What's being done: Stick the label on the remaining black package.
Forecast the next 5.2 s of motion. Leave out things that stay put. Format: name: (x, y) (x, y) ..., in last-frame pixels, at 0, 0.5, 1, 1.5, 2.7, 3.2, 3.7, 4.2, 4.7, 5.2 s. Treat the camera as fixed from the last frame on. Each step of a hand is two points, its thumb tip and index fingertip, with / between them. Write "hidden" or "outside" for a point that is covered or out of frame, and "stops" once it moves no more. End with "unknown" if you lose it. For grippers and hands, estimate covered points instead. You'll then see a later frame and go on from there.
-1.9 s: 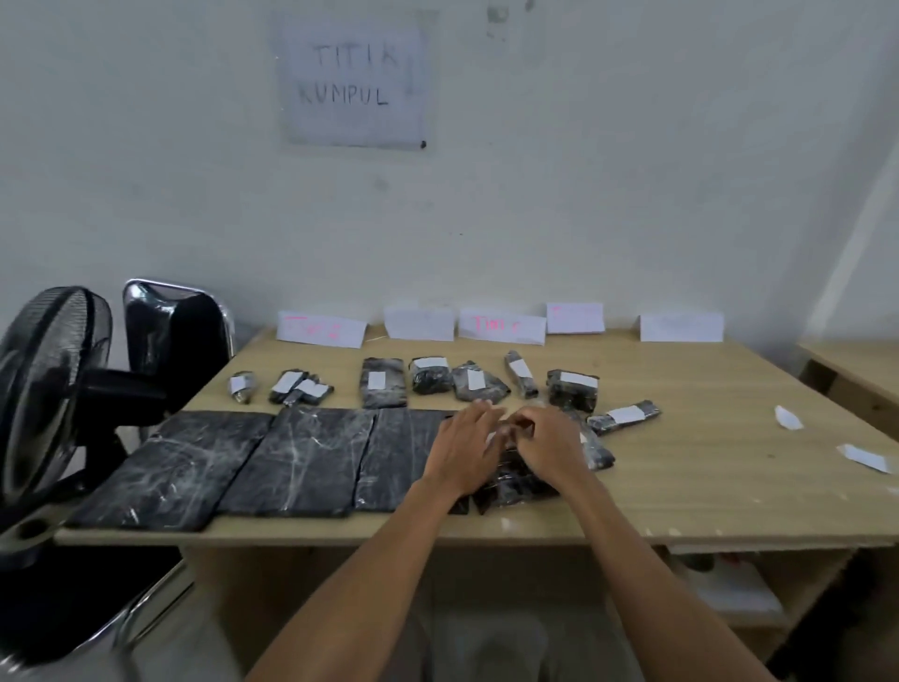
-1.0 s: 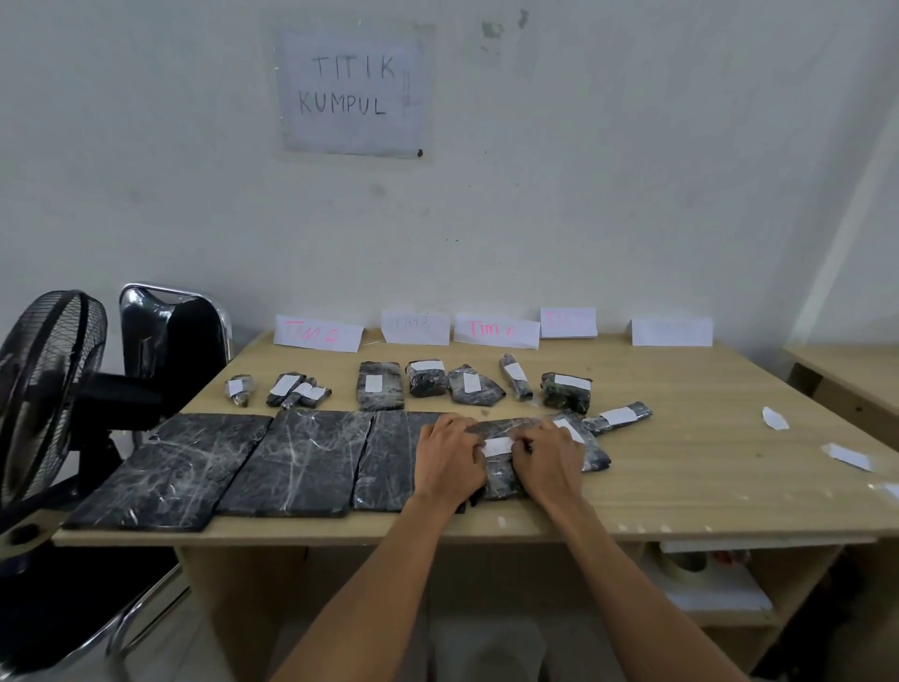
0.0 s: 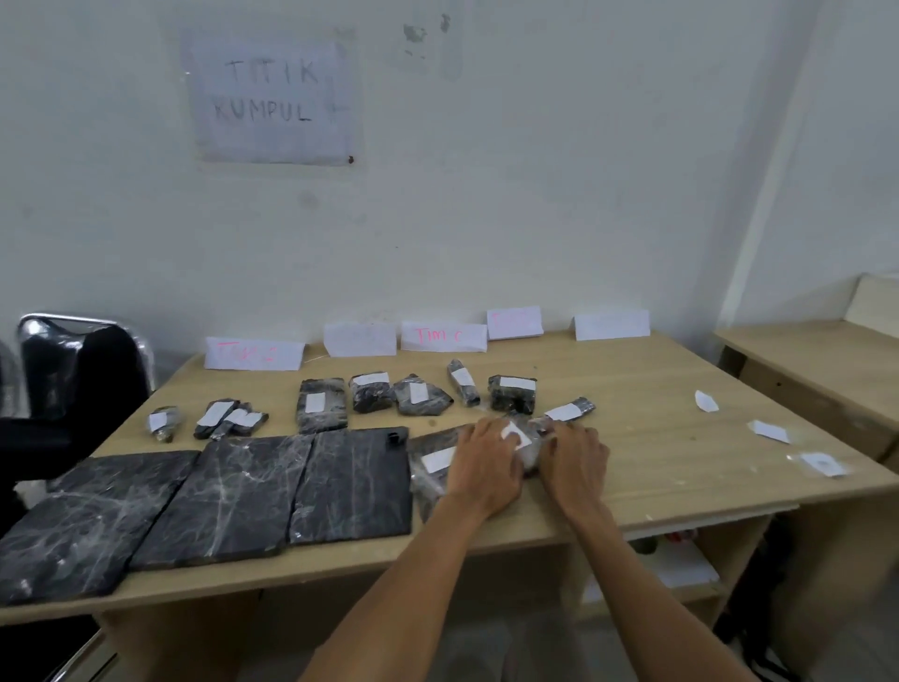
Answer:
white paper label: (705, 402) (705, 402) (718, 397) (708, 393) (693, 373) (716, 377) (614, 362) (374, 427) (367, 467) (372, 470)
left hand: (519, 451)/(517, 437) (670, 449)/(647, 426) (690, 430)/(667, 406) (694, 423)/(665, 405) (627, 400)/(618, 379) (647, 409)/(635, 388) (582, 384)/(574, 359) (352, 404)/(348, 404) (343, 456)/(344, 440) (354, 459)/(350, 473)
right hand: (552, 439)/(549, 424) (696, 444)/(698, 434) (724, 401)/(728, 391) (727, 408)/(727, 387) (680, 423)/(702, 378) (681, 412)/(719, 381) (623, 374)/(653, 350) (380, 423)/(388, 405) (374, 461)/(377, 461) (370, 474)/(371, 462)

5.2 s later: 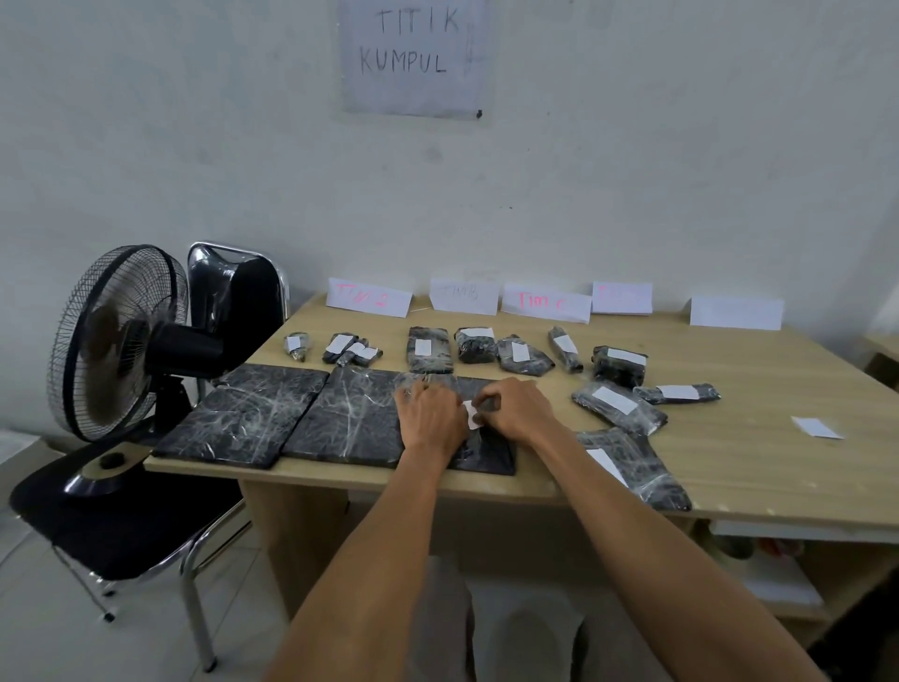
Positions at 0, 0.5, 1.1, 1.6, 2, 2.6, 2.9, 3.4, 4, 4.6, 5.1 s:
white paper label: (816, 427) (816, 427) (816, 427) (816, 427) (814, 425) (819, 415) (735, 361) (426, 368) (372, 401) stops
left hand: (458, 401)/(451, 414) (466, 420)/(459, 408) (604, 394)/(605, 369) (790, 436)/(765, 411) (793, 429)/(769, 405) (791, 428)/(773, 401) (747, 358)/(715, 324) (404, 367)/(382, 343) (362, 403)/(364, 391) (369, 400)/(364, 382) (389, 383)/(376, 351)
right hand: (471, 418)/(472, 408) (478, 418)/(466, 402) (620, 388)/(615, 378) (856, 433)/(860, 443) (852, 424)/(856, 431) (833, 414)/(883, 400) (746, 361)/(793, 345) (436, 356)/(460, 321) (379, 384)/(375, 398) (377, 393)/(379, 404) (415, 371)/(426, 397)

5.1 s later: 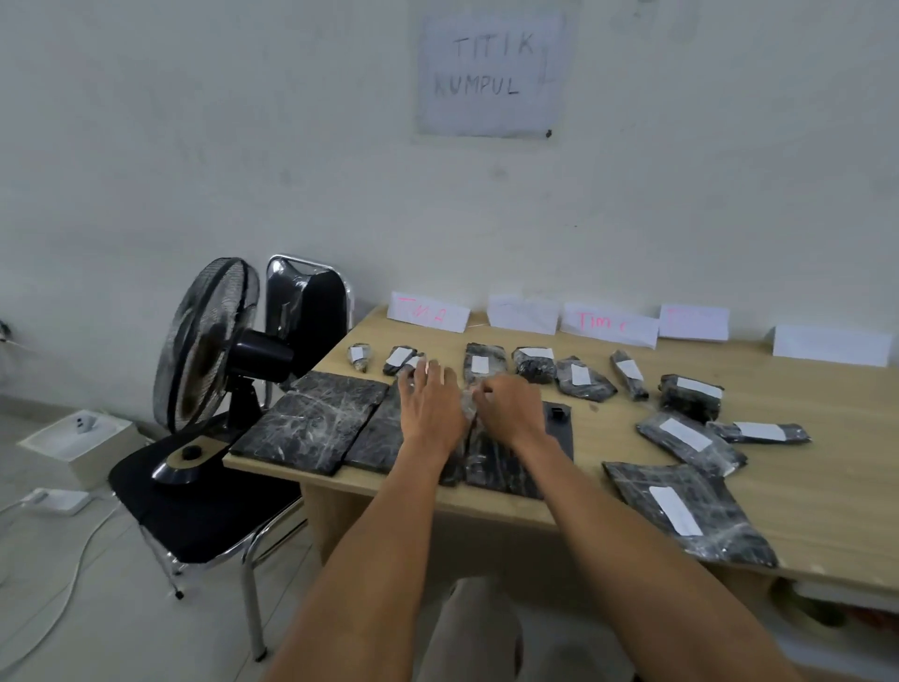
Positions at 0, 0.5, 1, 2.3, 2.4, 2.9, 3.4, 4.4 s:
left hand: (455, 399)/(444, 366) (837, 474)/(831, 445) outside outside outside outside outside (891, 446)/(874, 414)
right hand: (481, 389)/(491, 416) (896, 476)/(898, 465) outside outside outside outside outside outside

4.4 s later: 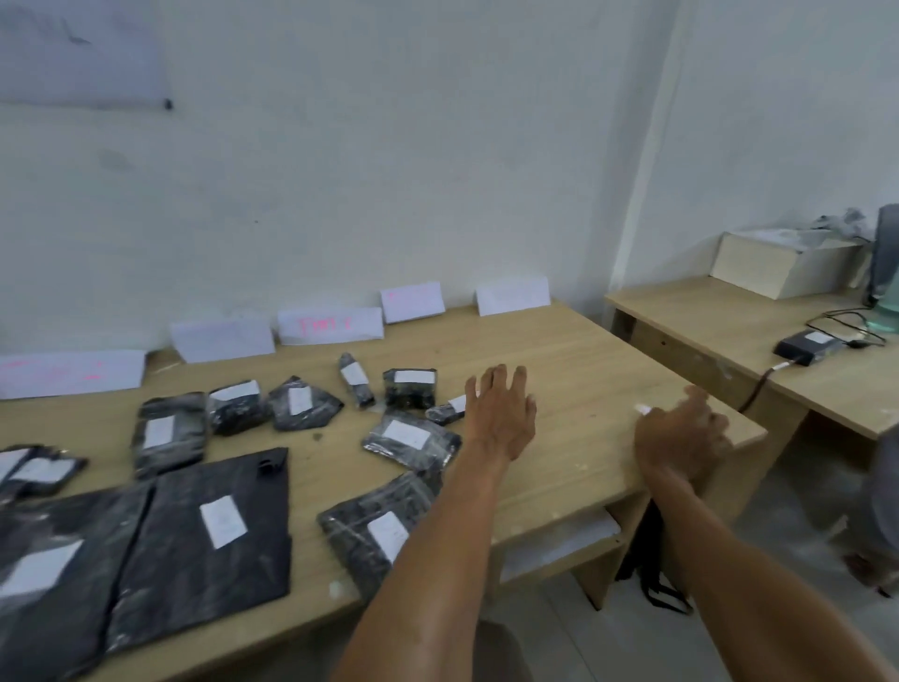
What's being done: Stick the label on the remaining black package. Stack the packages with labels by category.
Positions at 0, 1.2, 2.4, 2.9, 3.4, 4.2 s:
white label with brown spot: (643, 409) (468, 358) outside outside outside outside
left hand: (529, 391)/(516, 365) (451, 376)/(442, 351) outside outside outside outside
right hand: (656, 413)/(686, 398) (475, 362)/(487, 340) outside outside outside outside

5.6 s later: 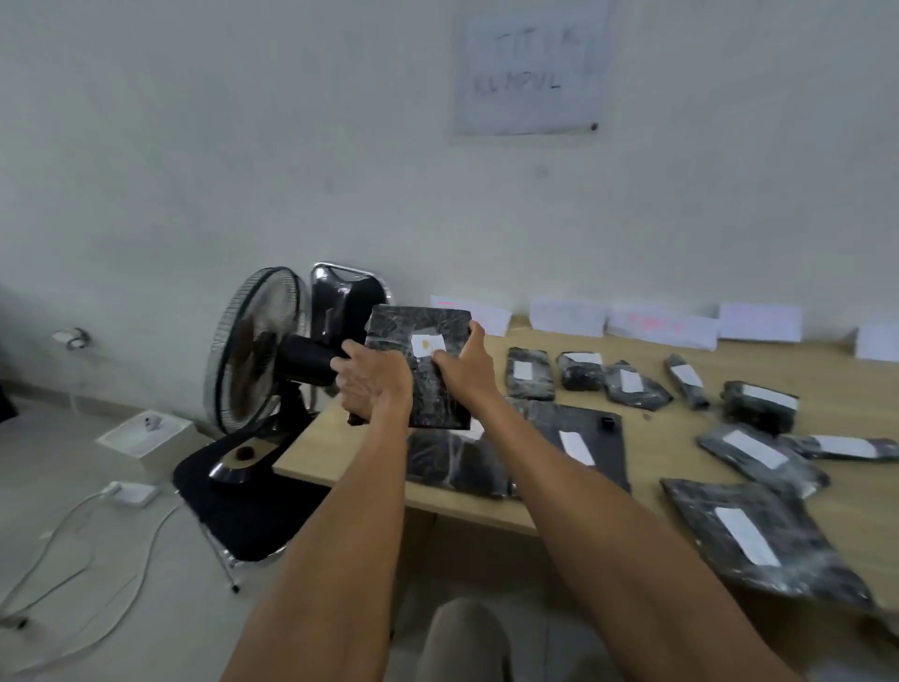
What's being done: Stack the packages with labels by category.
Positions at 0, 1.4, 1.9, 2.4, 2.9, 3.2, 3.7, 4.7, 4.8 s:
white label with brown spot: (427, 345) hidden hidden outside stops
large flat black package: (419, 364) outside outside outside stops
small flat black package: (761, 458) (761, 458) (761, 458) (790, 468) (750, 435) (893, 430) outside outside outside
left hand: (373, 355)/(356, 355) outside outside (793, 456)/(760, 429) (740, 435)/(727, 426) outside outside outside outside
right hand: (435, 351)/(473, 321) outside outside (849, 454)/(855, 475) (794, 438)/(793, 441) outside outside outside outside

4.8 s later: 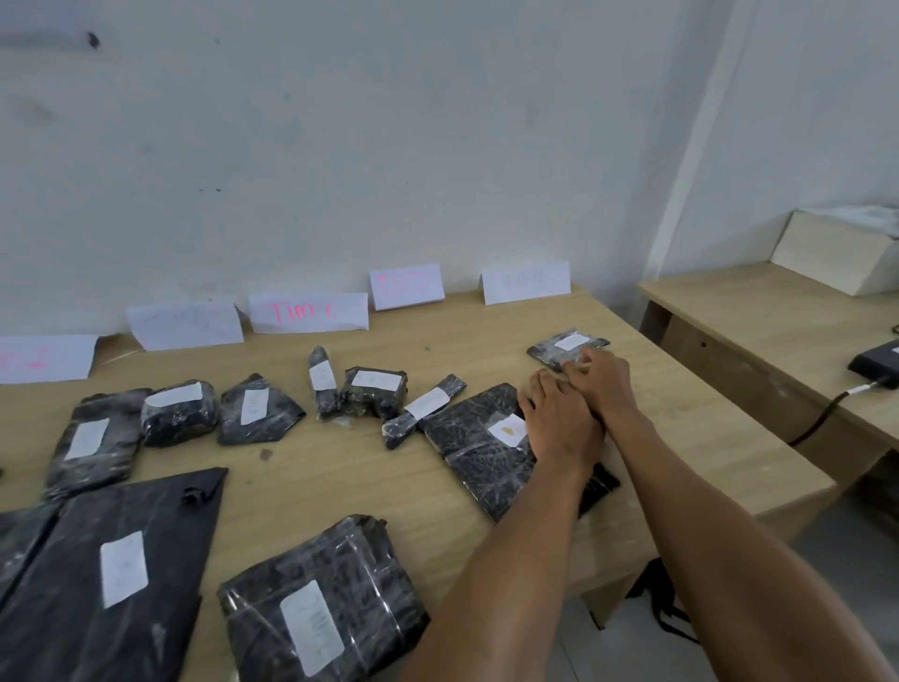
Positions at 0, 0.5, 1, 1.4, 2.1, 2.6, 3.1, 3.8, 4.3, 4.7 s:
white paper label: (312, 626) (312, 626) (312, 626) (327, 613) hidden hidden (279, 532) stops
medium black wrapped package: (322, 609) (322, 609) (361, 611) (351, 583) (302, 563) (293, 538) stops
small boxy black package: (374, 391) (374, 391) (374, 391) (374, 391) (374, 391) (374, 391) (366, 389) (608, 391) (658, 389) (656, 390)
left hand: (578, 402)/(550, 374) (491, 426)/(478, 397) (286, 544)/(268, 538) (278, 540)/(270, 533) (295, 514)/(278, 487) (306, 443)/(298, 424) (350, 407)/(348, 387) (604, 424)/(595, 386) (653, 425)/(643, 383) (583, 404)/(580, 365)
right hand: (564, 360)/(580, 370) (504, 387)/(503, 377) (317, 554)/(382, 544) (313, 549)/(362, 556) (312, 493)/(337, 501) (367, 416)/(377, 366) (370, 398)/(370, 379) (616, 408)/(615, 393) (662, 406)/(668, 384) (645, 405)/(679, 374)

